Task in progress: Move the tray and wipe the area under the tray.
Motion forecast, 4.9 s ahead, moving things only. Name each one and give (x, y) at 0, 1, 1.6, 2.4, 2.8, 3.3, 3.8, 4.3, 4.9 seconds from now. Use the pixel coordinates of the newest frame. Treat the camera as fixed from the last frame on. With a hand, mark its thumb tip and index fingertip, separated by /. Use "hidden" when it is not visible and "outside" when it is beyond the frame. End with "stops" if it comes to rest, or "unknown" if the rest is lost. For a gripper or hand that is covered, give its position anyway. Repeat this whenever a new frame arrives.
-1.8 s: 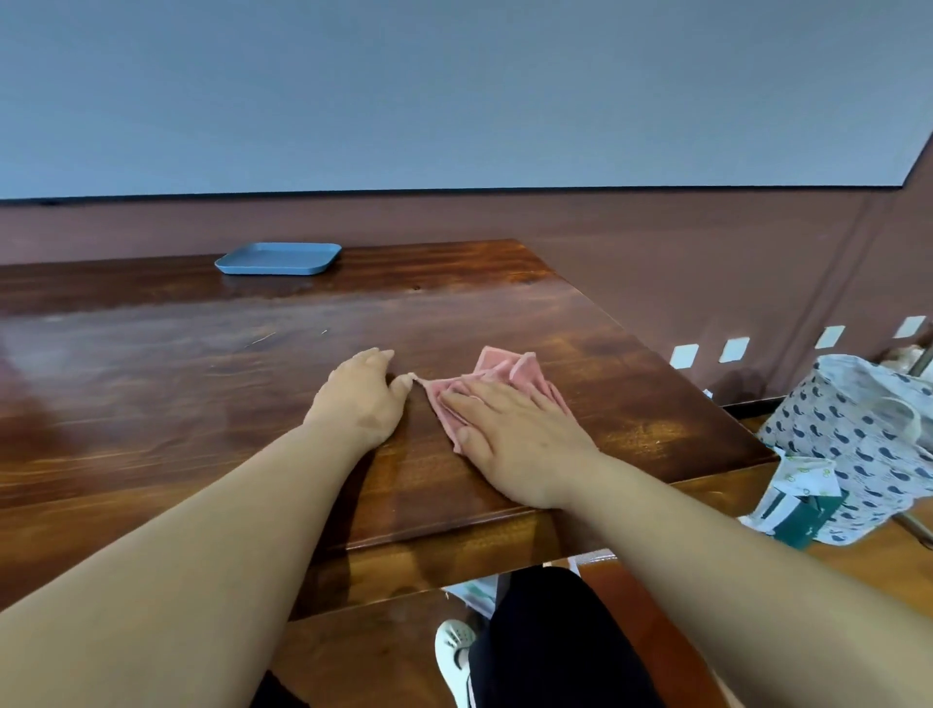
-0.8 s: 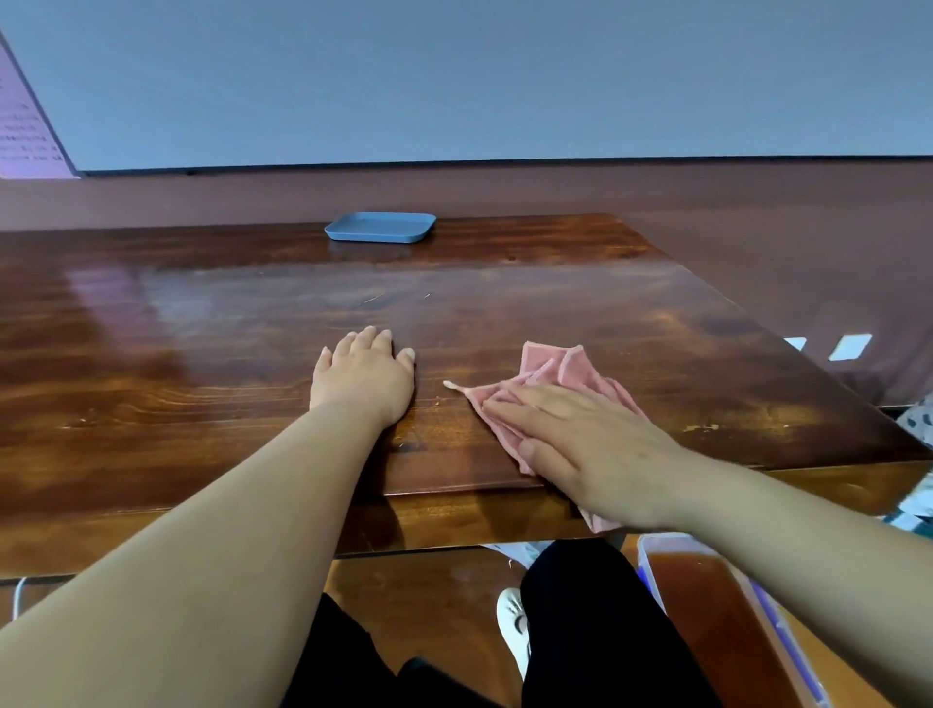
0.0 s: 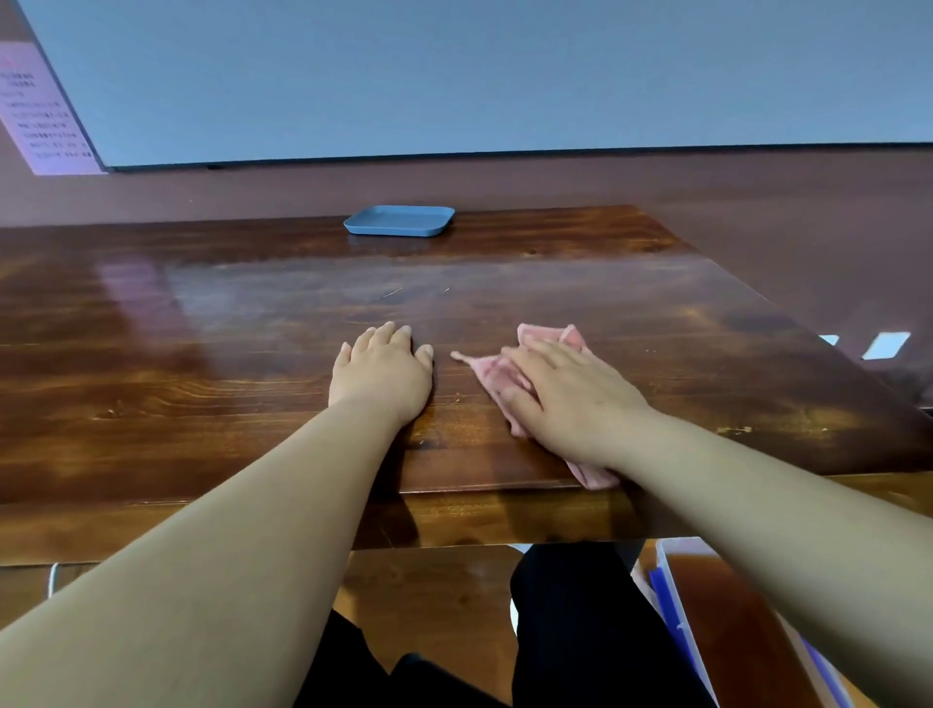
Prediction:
pink rag: (525, 372) (448, 394) (406, 432) (342, 441) (338, 421) (333, 401) (341, 351) (340, 325) (343, 312)
left hand: (421, 341)/(403, 322) (317, 348)/(302, 343) (316, 351)/(301, 345) (226, 357)/(209, 348) (225, 358)/(209, 349) (235, 350)/(205, 349) (210, 326)/(194, 322) (223, 317)/(204, 311) (234, 315)/(210, 303)
right hand: (497, 372)/(498, 351) (433, 403)/(429, 406) (399, 455)/(368, 425) (331, 471)/(302, 436) unknown

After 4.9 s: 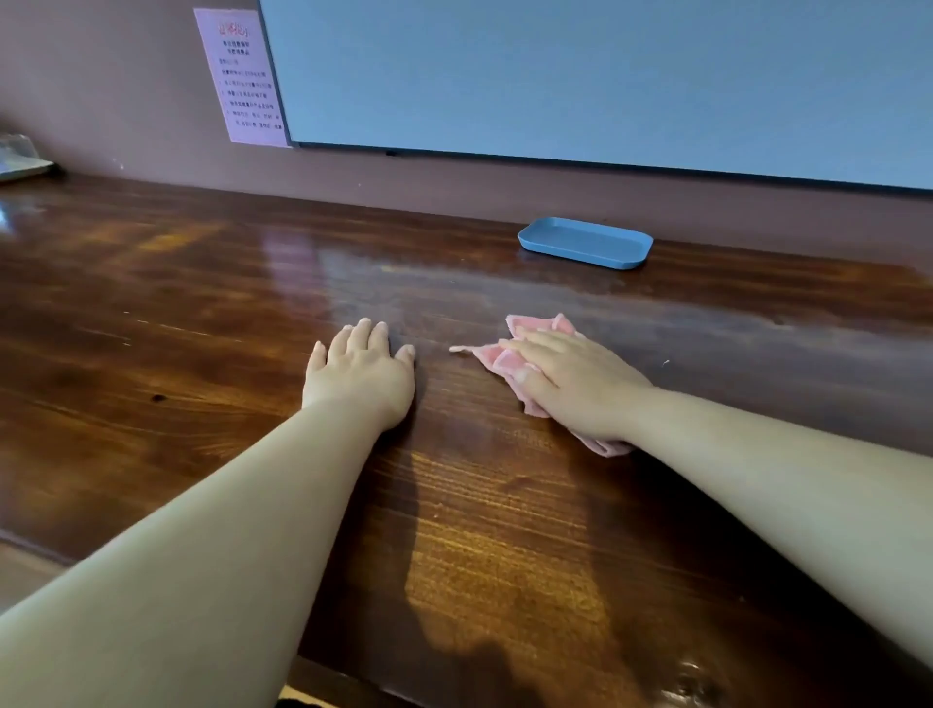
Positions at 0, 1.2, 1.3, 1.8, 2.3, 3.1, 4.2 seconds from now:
pink rag: (528, 362) (454, 346) (451, 346) (415, 325) (384, 313) (354, 318) (401, 363)
left hand: (404, 340)/(377, 316) (403, 337)/(383, 320) (391, 328)/(379, 328) (312, 324)/(298, 310) (311, 320)/(297, 307) (284, 305)/(275, 294) (320, 318)/(316, 308)
right hand: (519, 358)/(502, 355) (434, 346)/(425, 341) (438, 342)/(420, 334) (408, 317)/(393, 309) (368, 311)/(363, 329) (332, 326)/(326, 343) (390, 360)/(378, 337)

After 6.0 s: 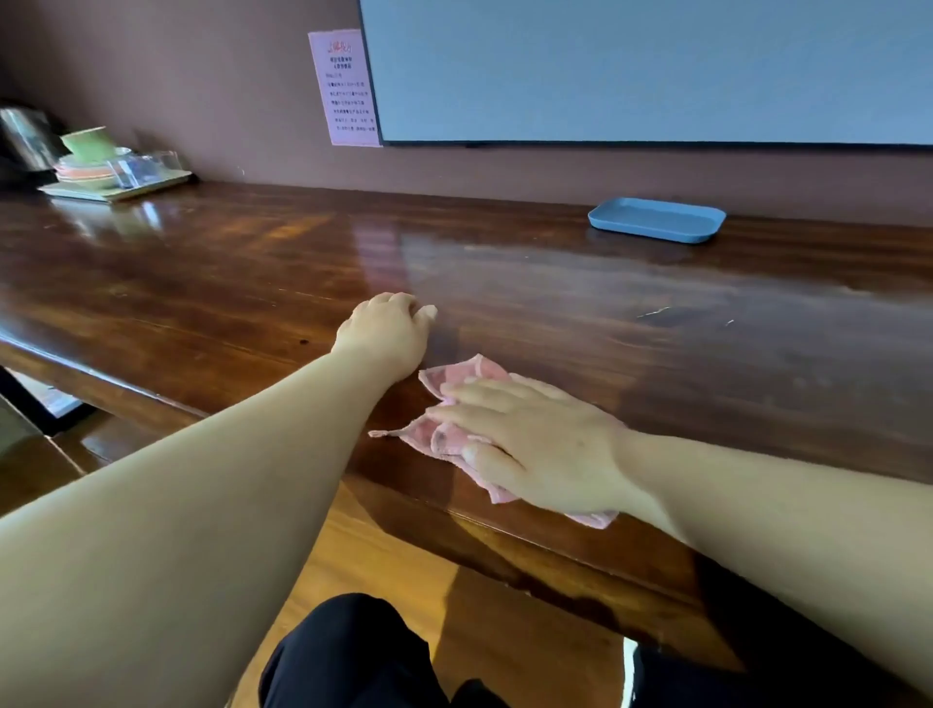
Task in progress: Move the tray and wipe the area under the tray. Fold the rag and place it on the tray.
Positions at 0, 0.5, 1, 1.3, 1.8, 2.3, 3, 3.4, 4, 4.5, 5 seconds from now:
pink rag: hidden (601, 351) (656, 298) (672, 285) (697, 340) (827, 495) outside outside outside outside (898, 358)
left hand: (426, 304)/(413, 300) (542, 302)/(525, 292) (595, 301)/(568, 289) (594, 303)/(567, 291) (607, 289)/(583, 278) (870, 386)/(860, 378) outside outside outside outside (731, 371)/(721, 377)

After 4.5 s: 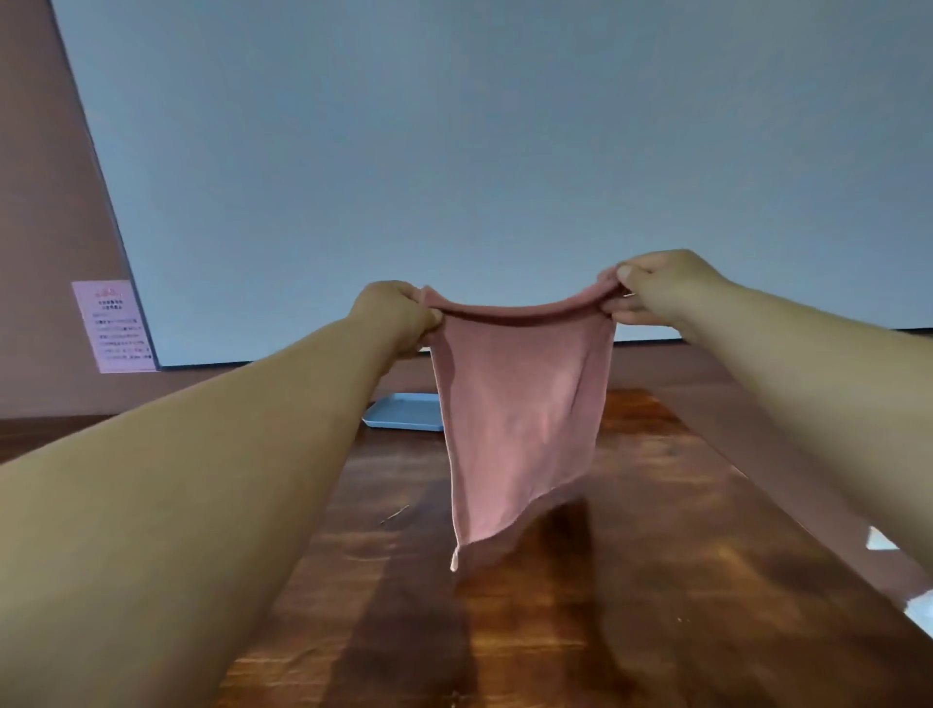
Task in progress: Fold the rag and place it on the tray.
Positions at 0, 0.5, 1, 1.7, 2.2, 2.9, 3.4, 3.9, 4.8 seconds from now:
pink rag: (519, 406) (490, 558) (497, 595) (494, 568) (498, 539) (425, 509) (356, 463) (421, 403) (415, 412)
left hand: (434, 317)/(433, 317) (393, 597)/(394, 600) (412, 555)/(411, 566) (421, 520)/(403, 506) (418, 519)/(421, 507) (397, 436)/(405, 431) (365, 415)/(370, 386) (369, 417)/(372, 443) (377, 430)/(387, 413)
right hand: (626, 273)/(603, 281) (601, 555)/(596, 571) (569, 535)/(568, 547) (538, 516)/(549, 502) (535, 468)/(524, 455) (435, 444)/(446, 452) (385, 425)/(376, 370) (393, 370)/(412, 368) (430, 424)/(430, 423)

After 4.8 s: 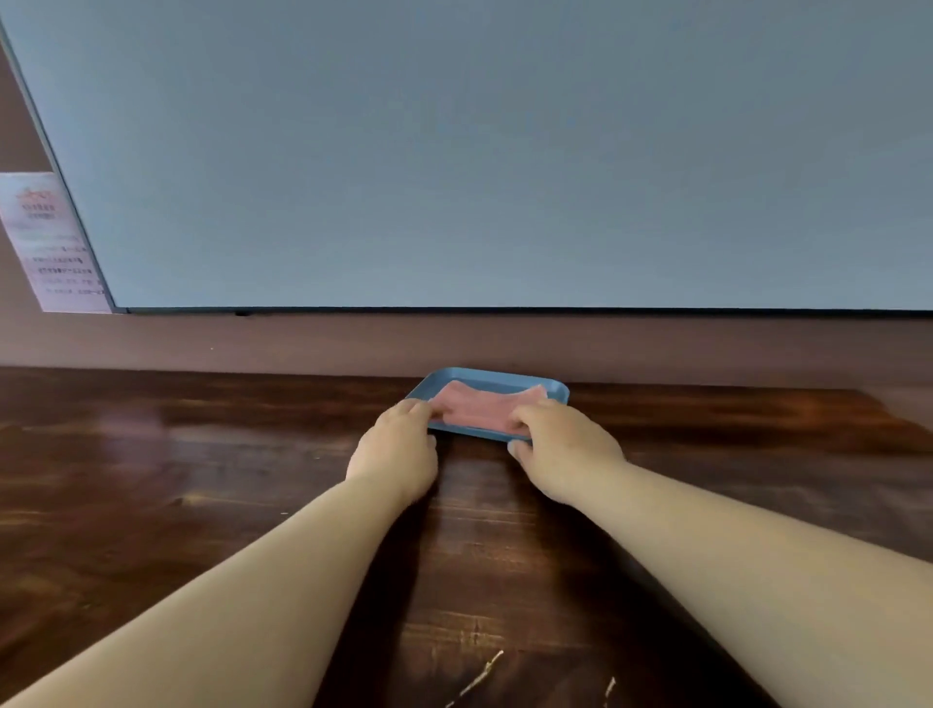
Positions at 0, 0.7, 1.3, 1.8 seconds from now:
pink rag: (487, 407) (646, 477) (631, 510) (765, 464)
blue tray: (487, 401) (632, 529) (636, 502) (774, 463)
left hand: (423, 433)/(439, 404) (575, 450)/(579, 454) (559, 528)/(558, 509) (707, 562)/(722, 484)
right hand: (515, 433)/(511, 427) (692, 444)/(694, 455) (702, 595)/(675, 539) (821, 519)/(794, 478)

